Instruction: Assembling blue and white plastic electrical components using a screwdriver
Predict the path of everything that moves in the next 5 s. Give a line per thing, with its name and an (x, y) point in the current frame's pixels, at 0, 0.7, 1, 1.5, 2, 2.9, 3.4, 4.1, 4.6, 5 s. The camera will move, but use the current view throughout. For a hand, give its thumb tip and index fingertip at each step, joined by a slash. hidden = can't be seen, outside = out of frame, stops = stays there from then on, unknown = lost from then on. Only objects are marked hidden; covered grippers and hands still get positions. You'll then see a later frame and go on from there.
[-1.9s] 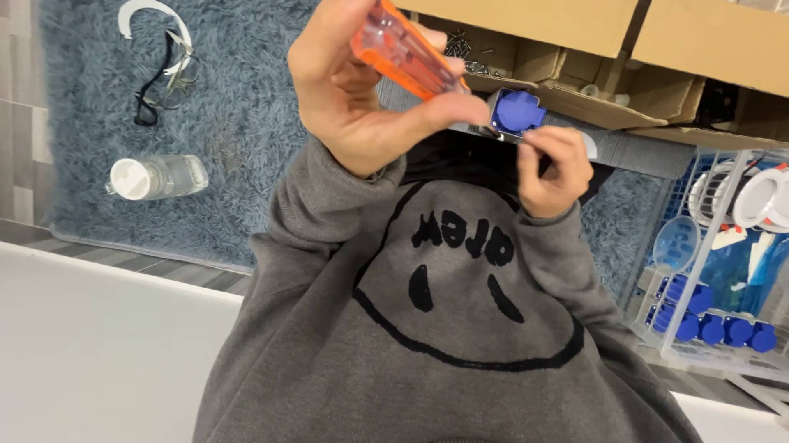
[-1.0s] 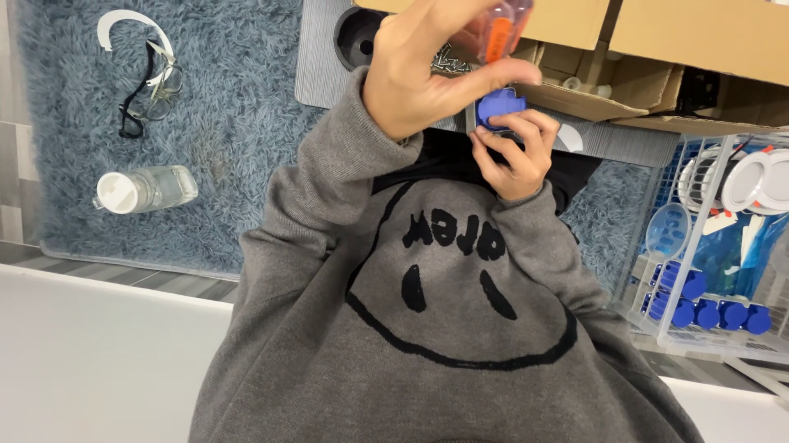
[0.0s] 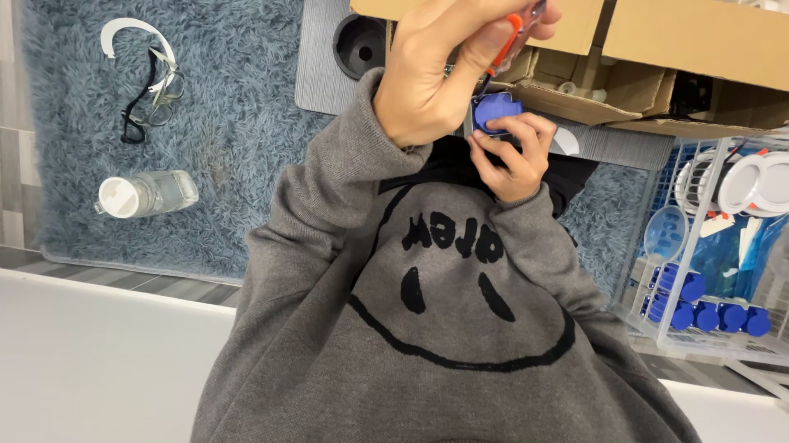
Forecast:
orange clear-handled screwdriver: (509, 47) (513, 32) (511, 50) (514, 47) (509, 57) (522, 52) (518, 63) (528, 44) (521, 44) (528, 39)
left hand: (500, 25)/(539, 2) (527, 44)/(540, 1) (538, 61)/(553, 0) (533, 58)/(559, 4) (544, 63)/(565, 2) (530, 66)/(567, 9) (536, 73)/(571, 22) (524, 43)/(574, 0) (511, 40)/outside (532, 44)/outside

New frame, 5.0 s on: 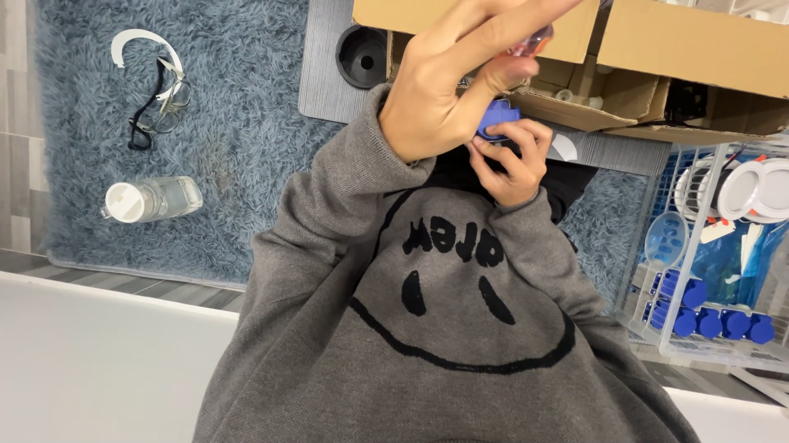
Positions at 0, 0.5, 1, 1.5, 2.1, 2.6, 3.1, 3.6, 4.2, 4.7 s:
orange clear-handled screwdriver: (524, 49) (519, 68) (529, 60) (527, 75) (519, 70) (515, 71) (517, 72) (428, 60) (477, 228) (480, 219)
blue and white electrical socket: (496, 119) (500, 123) (498, 120) (496, 120) (501, 124) (500, 123) (502, 121) (492, 125) (493, 123) (491, 148)
left hand: (528, 54)/(559, 6) (547, 78)/(569, 20) (532, 69)/(569, 17) (519, 68)/(568, 31) (533, 86)/(566, 23) (539, 81)/(562, 18) (535, 93)/(555, 14) (465, 81)/(435, 28) (479, 238)/(503, 216) (494, 229)/(500, 213)
right hand: (470, 136)/(478, 143) (470, 137)/(479, 144) (470, 136)/(478, 143) (471, 136)/(478, 143) (472, 138)/(480, 144) (473, 138)/(480, 145) (475, 140)/(482, 146) (473, 142)/(479, 147) (474, 141)/(528, 107) (488, 162)/(522, 126)

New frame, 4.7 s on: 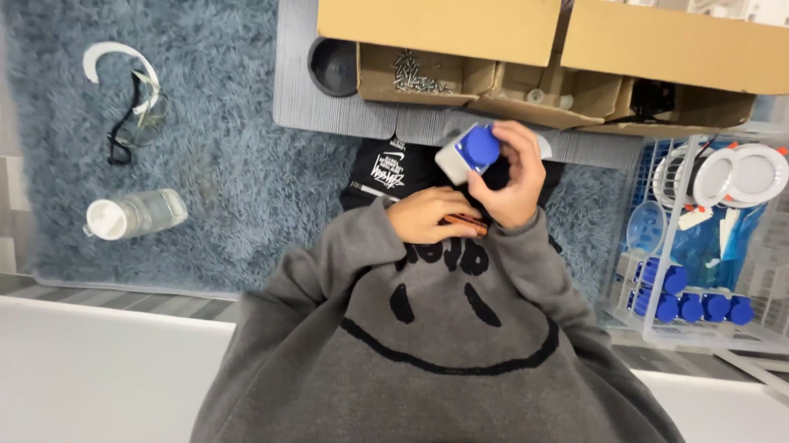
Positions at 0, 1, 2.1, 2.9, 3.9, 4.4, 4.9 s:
orange clear-handled screwdriver: (461, 223) (467, 186) stops
blue and white electrical socket: (469, 153) (456, 170) (468, 172) (461, 173) (468, 173) (471, 172) (471, 166)
left hand: (477, 232)/(482, 214) (436, 182)/(435, 139) (450, 197)/(453, 138) (445, 172)/(455, 128) (456, 192)/(462, 141) (458, 198)/(459, 128) (457, 188)/(458, 129)
right hand: (466, 167)/(497, 129) (467, 199)/(491, 137) (469, 211)/(496, 145) (461, 206)/(487, 147) (477, 198)/(491, 136) (478, 196)/(497, 141) (471, 193)/(498, 130)

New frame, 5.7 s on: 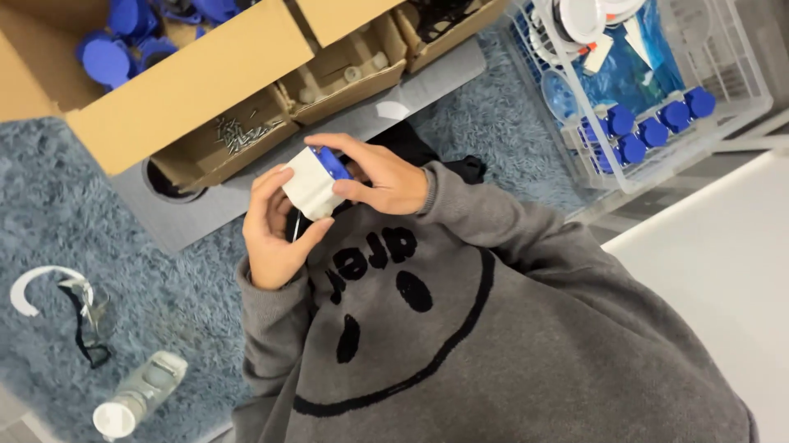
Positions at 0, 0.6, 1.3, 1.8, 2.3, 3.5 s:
blue and white electrical socket: (316, 181) (314, 189) (316, 191) (432, 119) (652, 77) hidden
left hand: (330, 221)/(284, 172) (292, 220)/(267, 165) (335, 219)/(296, 181) (325, 199)/(308, 179) (327, 190)/(315, 176) (37, 192)/(34, 213)
right hand: (330, 184)/(309, 137) (325, 212)/(304, 173) (326, 188)/(302, 155) (437, 136)/(430, 87) (644, 84)/(672, 53) (541, 37)/(539, 15)

